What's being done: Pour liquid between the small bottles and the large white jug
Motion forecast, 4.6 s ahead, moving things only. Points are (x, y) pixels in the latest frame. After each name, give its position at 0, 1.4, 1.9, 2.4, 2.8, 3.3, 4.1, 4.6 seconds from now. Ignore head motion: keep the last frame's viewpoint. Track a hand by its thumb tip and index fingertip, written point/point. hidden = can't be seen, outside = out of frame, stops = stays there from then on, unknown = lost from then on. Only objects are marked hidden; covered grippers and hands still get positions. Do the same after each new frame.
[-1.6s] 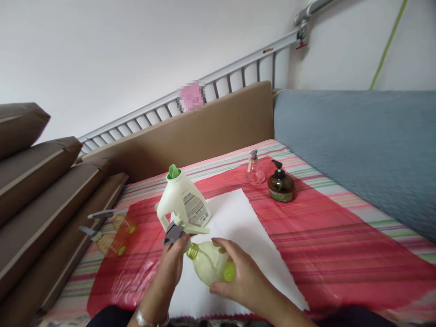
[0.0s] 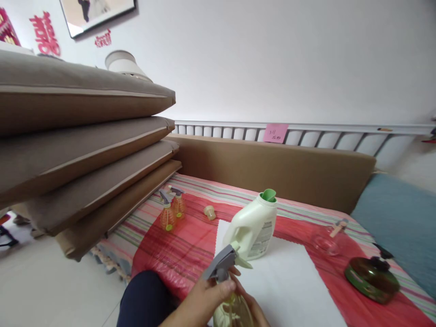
yellow translucent spray bottle: hidden hidden hidden hidden (240, 312) (235, 302) (229, 293) (231, 290)
gray trigger spray head: (223, 263) (230, 283) (223, 276) (230, 261) (227, 249) (216, 239) (238, 260) (242, 267)
left hand: (233, 282)/(238, 273) (241, 325)/(245, 293) (234, 307)/(235, 288) (240, 298)/(241, 277) (241, 292)/(240, 266) (246, 312)/(235, 267) (237, 297)/(235, 269) (239, 305)/(233, 273)

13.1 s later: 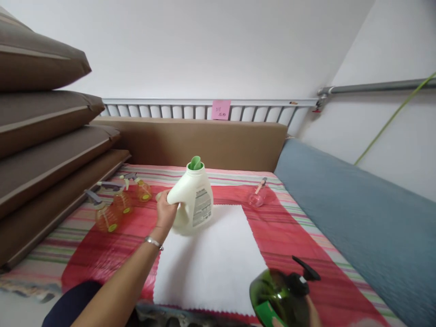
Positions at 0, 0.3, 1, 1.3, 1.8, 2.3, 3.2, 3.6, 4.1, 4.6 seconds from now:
large white jug with green spout: (191, 199) (184, 224) (179, 225) stops
dark green bottle: hidden hidden (211, 303) (183, 323) (193, 309) (195, 309) (192, 310) (192, 307) (189, 308) (191, 300)
black pump head with white tube: hidden hidden (213, 263) (179, 268) (180, 272) (183, 276) (184, 273) (180, 275) (178, 275) (153, 259)
left hand: (179, 199)/(175, 193) (167, 221)/(165, 212) (159, 234)/(152, 215) (177, 294)/(192, 266) (185, 290)/(190, 262) (189, 302)/(190, 264) (191, 300)/(196, 270) (191, 302)/(194, 264) (187, 301)/(189, 268) (166, 272)/(165, 250)

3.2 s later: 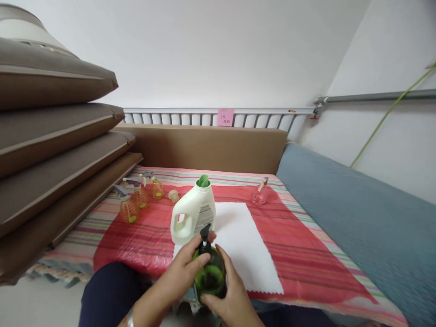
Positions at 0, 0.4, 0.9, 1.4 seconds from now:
black pump head with white tube: (205, 239) (202, 240) (200, 241) (183, 226)
left hand: (212, 254)/(214, 238) (212, 256)/(212, 234) (209, 255)/(208, 237) (194, 234)/(191, 222)

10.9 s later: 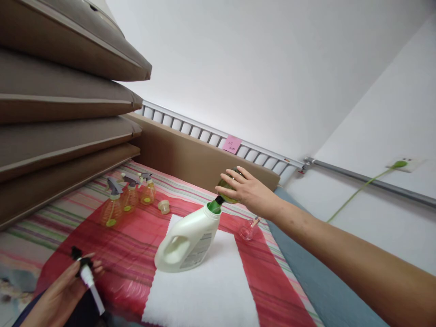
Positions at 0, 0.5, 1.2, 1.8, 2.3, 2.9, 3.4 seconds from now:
dark green bottle: (229, 185) (233, 187) (214, 293) (212, 310) outside (210, 324) outside
black pump head with white tube: (83, 263) (83, 264) (152, 220) (213, 266) (199, 272) (204, 270) (205, 268)
left hand: (81, 260)/(92, 255) (83, 258)/(93, 256) (157, 225)/(158, 210) (217, 277)/(215, 258) (201, 284)/(203, 264) (216, 284)/(208, 266) (213, 286)/(205, 255)
right hand: (237, 192)/(218, 188) (242, 193)/(220, 189) (212, 324)/(218, 258) outside/(218, 268) outside/(216, 279) outside/(209, 276) outside/(209, 277)

